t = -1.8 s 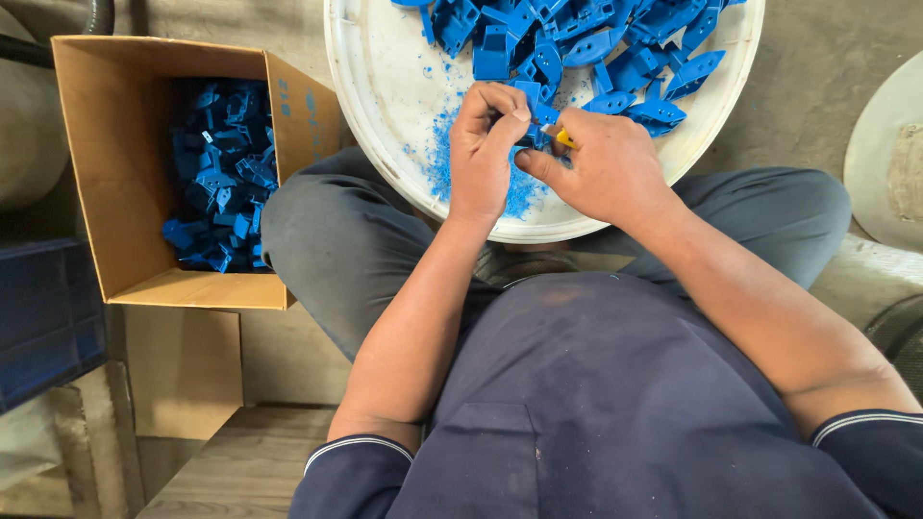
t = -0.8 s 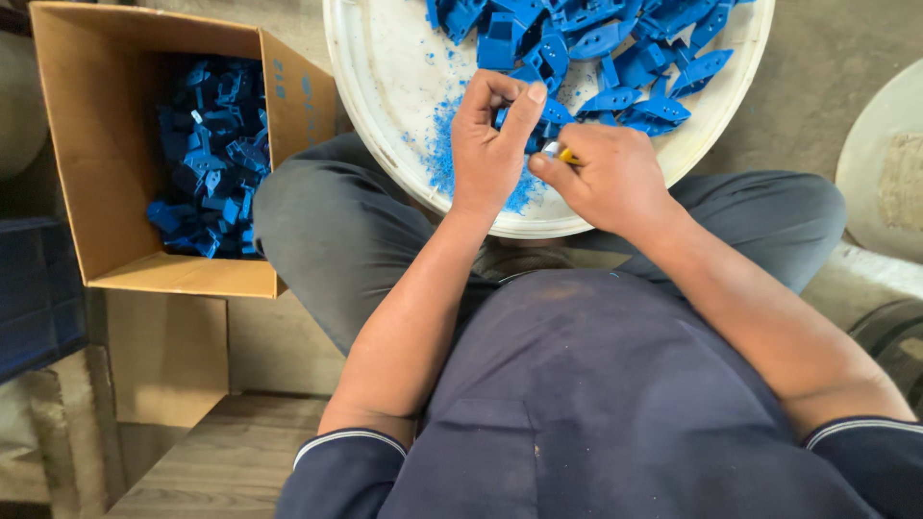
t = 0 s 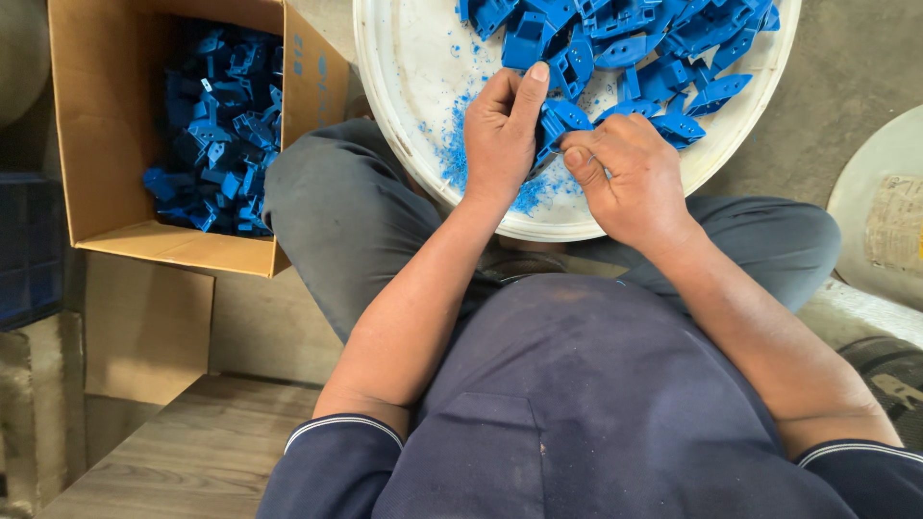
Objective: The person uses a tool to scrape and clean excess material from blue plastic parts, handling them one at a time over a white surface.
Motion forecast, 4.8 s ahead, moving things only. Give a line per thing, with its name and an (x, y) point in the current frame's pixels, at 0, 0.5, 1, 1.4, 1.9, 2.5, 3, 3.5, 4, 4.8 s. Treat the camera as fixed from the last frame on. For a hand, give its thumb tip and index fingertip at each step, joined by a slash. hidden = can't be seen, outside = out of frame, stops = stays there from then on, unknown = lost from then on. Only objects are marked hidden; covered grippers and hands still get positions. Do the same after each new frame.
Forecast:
yellow utility knife: (591, 135) (601, 123) (611, 112) (607, 137) (592, 138) (577, 152) (569, 168) (576, 160) (574, 163) (571, 168)
left hand: (539, 71)/(530, 115) (541, 74)/(530, 118) (535, 69)/(537, 106) (555, 74)/(558, 101) (562, 85)/(558, 117) (562, 83)/(556, 117) (558, 79)/(548, 117) (556, 79)/(547, 117) stops
right hand: (562, 154)/(565, 150) (558, 157)/(563, 147) (604, 113)/(606, 89) (580, 141)/(590, 120) (534, 198)/(582, 141) (531, 197)/(577, 150) (528, 192)/(571, 173) (529, 192)/(577, 162) (528, 194)/(578, 168) (529, 190)/(579, 175)

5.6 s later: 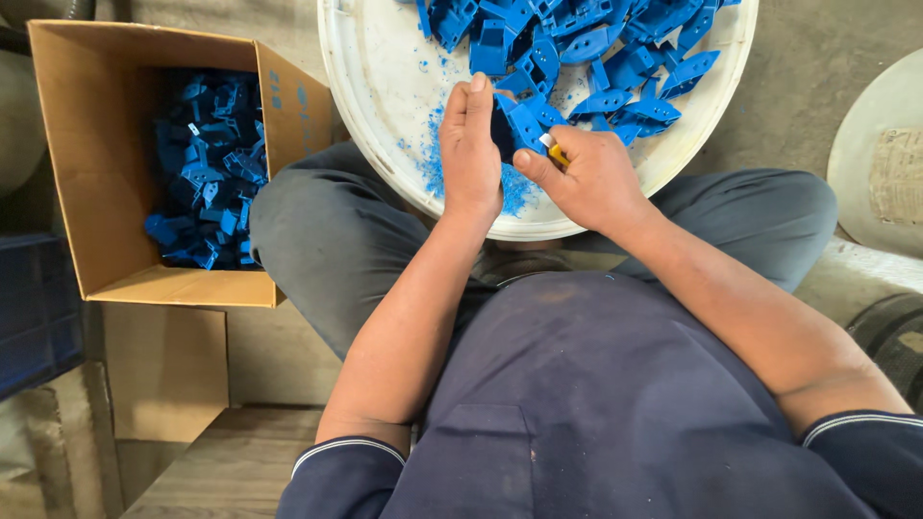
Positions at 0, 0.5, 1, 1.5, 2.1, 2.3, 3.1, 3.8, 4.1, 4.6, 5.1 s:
blue plastic part: (519, 124) (518, 122) (521, 131) (522, 131) (523, 130) (523, 129) (517, 132) (521, 143) (519, 136) (521, 124) (520, 128)
yellow utility knife: (558, 153) (555, 156) (552, 145) (551, 153) (552, 146) (549, 145) (564, 156) (570, 128) (570, 133) (570, 143) (553, 147)
left hand: (474, 80)/(495, 104) (472, 79)/(498, 108) (502, 82)/(497, 111) (508, 82)/(501, 111) (509, 83)/(501, 113) (509, 82)/(501, 111) (511, 80)/(503, 105) (515, 83)/(515, 107) (507, 79)/(507, 106) (501, 78)/(512, 78) (474, 74)/(504, 94)
right hand: (515, 160)/(564, 167) (518, 156)/(560, 173) (506, 185)/(547, 147) (508, 182)/(552, 161) (509, 184)/(559, 156) (507, 181)/(553, 148) (531, 173)/(561, 167) (542, 127)/(558, 122) (537, 171)/(554, 161) (533, 155)/(553, 116) (517, 175)/(544, 147)

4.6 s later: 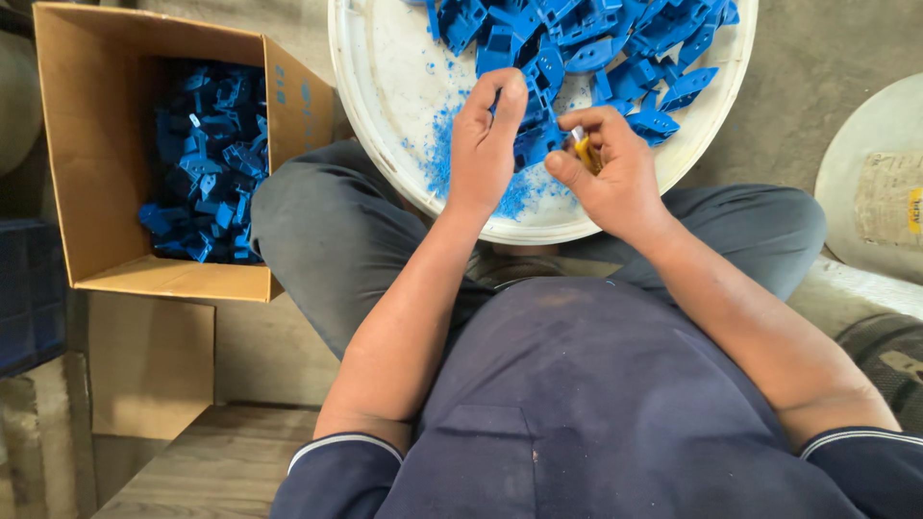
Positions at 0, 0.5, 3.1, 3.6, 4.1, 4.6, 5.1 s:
blue plastic part: (535, 130) (533, 134) (532, 118) (525, 110) (514, 84) (528, 99) (526, 96)
yellow utility knife: (583, 150) (565, 154) (577, 114) (566, 140) (555, 175) (545, 135) (515, 142)
left hand: (518, 83)/(528, 84) (492, 79)/(518, 100) outside (507, 72)/(511, 95) (509, 52)/(500, 50) (526, 67)/(517, 65) (519, 67)/(515, 67)
right hand: (546, 160)/(566, 124) (528, 180)/(556, 154) (557, 124)/(568, 113) (536, 140)/(541, 124) (541, 156)/(512, 157) (542, 147)/(535, 134) (522, 154)/(504, 160)

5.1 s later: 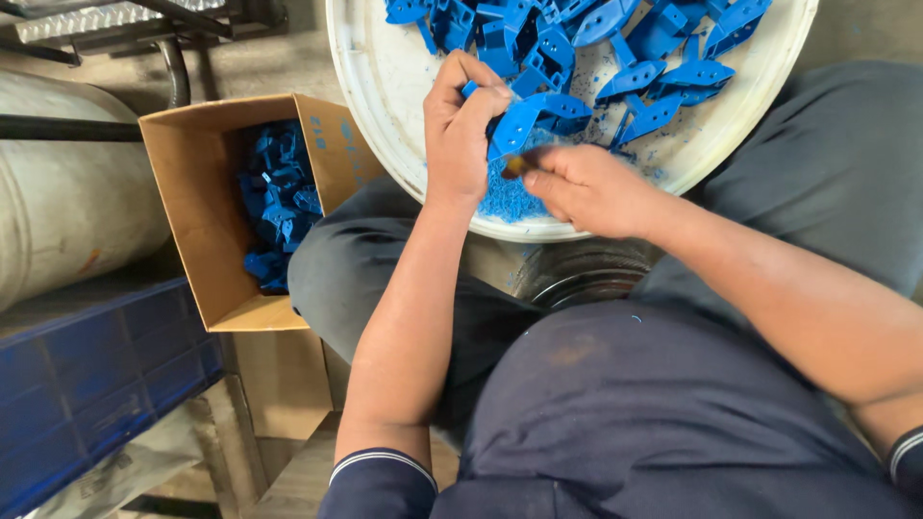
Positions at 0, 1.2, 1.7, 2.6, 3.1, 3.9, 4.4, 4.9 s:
yellow utility knife: (519, 167) (538, 155) (544, 167) (566, 137) (545, 152) (541, 151) stops
left hand: (497, 99)/(492, 101) (499, 100)/(489, 101) (496, 101)/(487, 102) (495, 89)/(487, 59) (495, 90)/(489, 94) (495, 90)/(487, 101) (494, 93)/(487, 107) (494, 93)/(485, 109)
right hand: (525, 181)/(513, 186) (539, 172)/(537, 154) (545, 186)/(551, 178) (567, 149)/(547, 126) (551, 166)/(535, 164) (542, 170)/(535, 145) (553, 163)/(548, 137) (548, 166)/(550, 154)

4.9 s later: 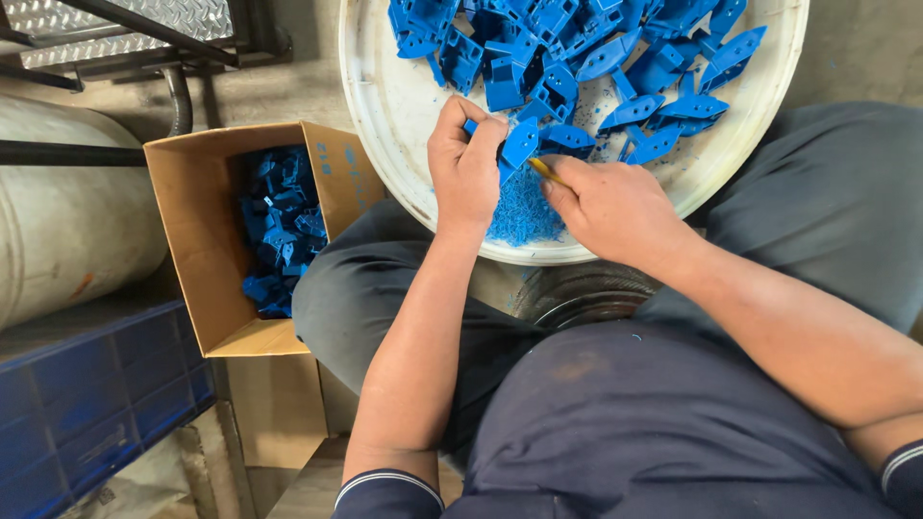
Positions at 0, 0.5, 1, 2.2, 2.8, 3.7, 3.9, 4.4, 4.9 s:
blue plastic part: (518, 144) (518, 143) (530, 151) (521, 168) (521, 167) (520, 160) (522, 161) (513, 149) (512, 156)
yellow utility knife: (544, 169) (586, 157) (589, 163) (565, 182) (553, 180) (552, 164) (554, 162) (559, 152) (556, 167)
left hand: (497, 120)/(488, 135) (504, 125)/(497, 124) (494, 116)/(524, 124) (542, 212)/(542, 151) (552, 203)/(543, 147) (572, 178)/(538, 133) (574, 174)/(534, 134) (570, 177)/(529, 120) (562, 191)/(535, 132)
right hand: (548, 189)/(551, 177) (574, 172)/(574, 148) (565, 147)/(566, 175) (556, 197)/(562, 178) (555, 192)/(563, 171) (571, 176)/(561, 155) (574, 174)/(558, 149) (573, 164)/(565, 149) (563, 180)/(560, 157)

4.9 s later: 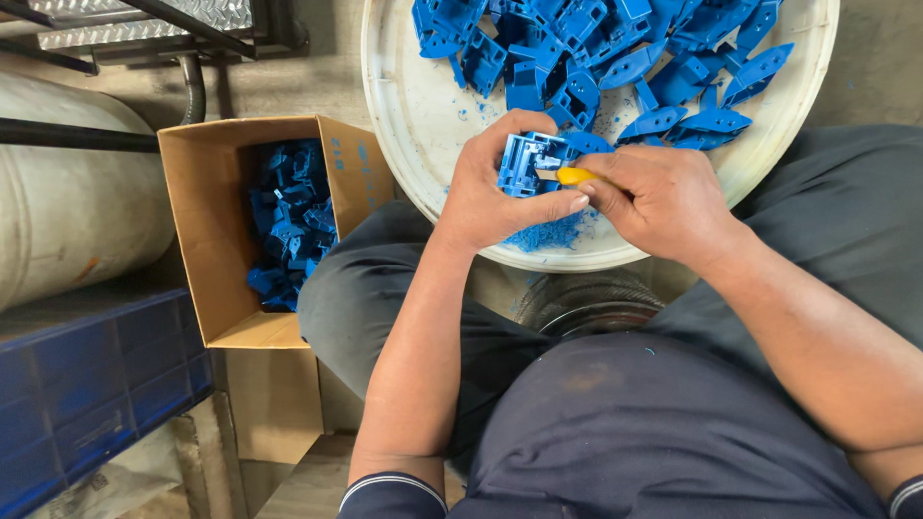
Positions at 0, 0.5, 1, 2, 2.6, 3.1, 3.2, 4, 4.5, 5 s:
blue plastic part: (532, 164) (533, 164) (538, 166) (545, 170) (543, 174) (541, 165) (540, 160) (555, 167) (551, 162) (540, 158)
yellow utility knife: (575, 176) (574, 175) (576, 167) (578, 170) (574, 173) (570, 163) (571, 156) (573, 162) (574, 162) (582, 161)
left hand: (581, 202)/(557, 140) (583, 201)/(560, 144) (584, 192)/(555, 137) (565, 191)/(559, 138) (561, 194)/(560, 143) (578, 187)/(551, 137) (586, 182)/(553, 137) (597, 183)/(555, 134) (599, 175)/(561, 131) (594, 182)/(559, 130)
right hand: (581, 190)/(580, 166) (582, 191)/(579, 165) (589, 180)/(585, 156) (584, 175)/(599, 178) (581, 178)/(592, 184) (582, 178)/(575, 143) (591, 171)/(572, 134) (592, 171)/(592, 173) (590, 176)/(584, 181) (596, 176)/(587, 152)

